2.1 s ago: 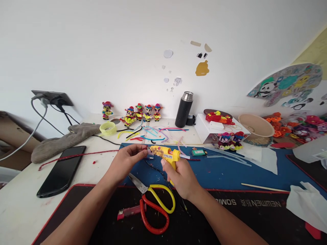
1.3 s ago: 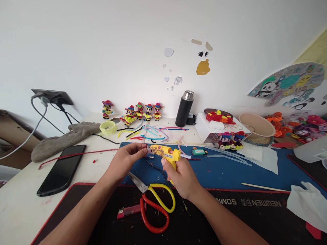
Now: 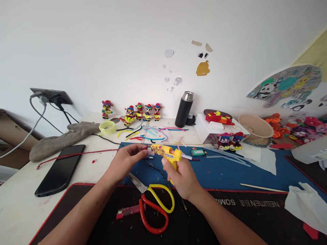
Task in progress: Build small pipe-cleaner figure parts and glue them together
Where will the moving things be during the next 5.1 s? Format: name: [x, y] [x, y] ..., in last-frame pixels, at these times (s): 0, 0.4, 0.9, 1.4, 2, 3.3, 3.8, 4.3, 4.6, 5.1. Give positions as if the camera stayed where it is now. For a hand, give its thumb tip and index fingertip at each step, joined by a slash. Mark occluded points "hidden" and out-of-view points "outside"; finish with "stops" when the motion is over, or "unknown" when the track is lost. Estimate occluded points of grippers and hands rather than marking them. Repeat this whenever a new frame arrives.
yellow hot glue gun: [169, 154] [169, 155] [171, 154] [169, 155] [181, 163] [206, 187] [207, 181] [203, 179] [204, 177] [204, 177]
left hand: [152, 150]/[150, 150] [152, 150]/[150, 149] [152, 150]/[151, 151] [150, 149]/[148, 148] [144, 145]/[143, 147] [146, 147]/[145, 148] [148, 149]/[146, 149] stops
right hand: [162, 159]/[169, 175] [161, 160]/[170, 177] [163, 159]/[168, 173] [162, 160]/[162, 171] [174, 166]/[170, 171] [206, 176]/[200, 200] [203, 171]/[208, 199] [214, 184]/[213, 200] [171, 168]/[170, 171] [148, 149]/[148, 147]

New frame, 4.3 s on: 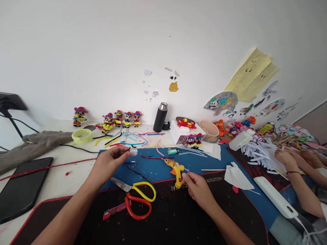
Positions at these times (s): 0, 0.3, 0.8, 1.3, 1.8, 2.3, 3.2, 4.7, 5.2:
small red and white pipe-cleaner figure part: [133, 152] [133, 153] [133, 151] [138, 154] [138, 154] [138, 155] [140, 155] [140, 157] [141, 158]
left hand: [134, 151]/[130, 152] [134, 152]/[131, 152] [133, 151]/[131, 151] [138, 156]/[135, 154] [138, 157]/[135, 154] [137, 157]/[136, 155] [137, 157]/[138, 157] [137, 159]/[140, 158] [138, 162]/[140, 158]
right hand: [183, 171]/[184, 183] [152, 164]/[152, 167] [132, 151]/[131, 150] [137, 155]/[137, 156] [136, 155]/[138, 158] [136, 155]/[138, 158] [137, 154]/[139, 158] [139, 150]/[142, 159] [141, 149]/[144, 159]

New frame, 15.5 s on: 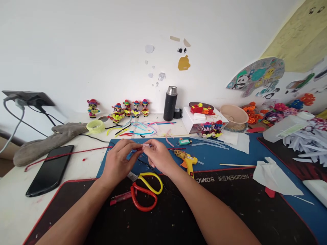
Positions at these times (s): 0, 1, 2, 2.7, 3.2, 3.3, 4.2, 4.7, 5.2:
left hand: [140, 149]/[142, 148] [143, 148]/[145, 142] [141, 147]/[142, 143] [140, 146]/[140, 143] [138, 145]/[138, 141] [138, 146]/[138, 141] [140, 144]/[140, 142] [140, 144]/[141, 143] [134, 140]/[128, 146]
right hand: [142, 145]/[143, 148] [142, 147]/[143, 147] [141, 148]/[141, 146] [139, 147]/[139, 146] [141, 143]/[141, 144] [141, 143]/[142, 144] [139, 146]/[142, 146] [141, 143]/[143, 146] [143, 139]/[150, 152]

